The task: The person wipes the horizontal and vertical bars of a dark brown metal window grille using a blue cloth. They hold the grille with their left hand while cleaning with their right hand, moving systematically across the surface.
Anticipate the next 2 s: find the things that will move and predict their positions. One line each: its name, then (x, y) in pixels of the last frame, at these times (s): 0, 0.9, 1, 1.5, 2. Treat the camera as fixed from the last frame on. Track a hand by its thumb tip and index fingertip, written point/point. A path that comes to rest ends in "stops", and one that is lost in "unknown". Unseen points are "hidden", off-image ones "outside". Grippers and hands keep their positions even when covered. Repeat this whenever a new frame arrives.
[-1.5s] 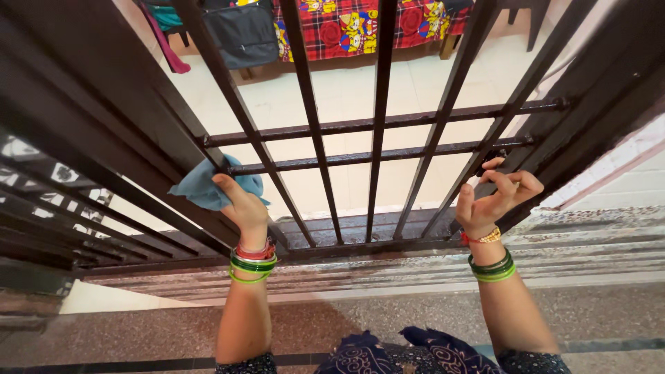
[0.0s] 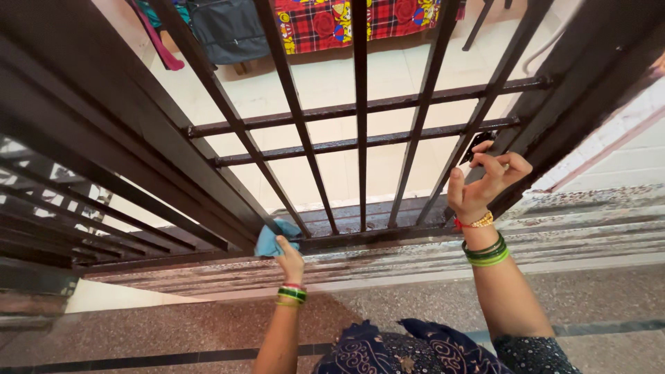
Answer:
left hand: (277, 232)/(287, 235) (289, 262)/(276, 237) (293, 257)/(269, 233) (296, 254)/(276, 230) (289, 258)/(272, 232)
right hand: (457, 165)/(477, 154) (457, 163)/(471, 155) (458, 163)/(471, 154) (462, 160)/(495, 158) (468, 158)/(512, 142)

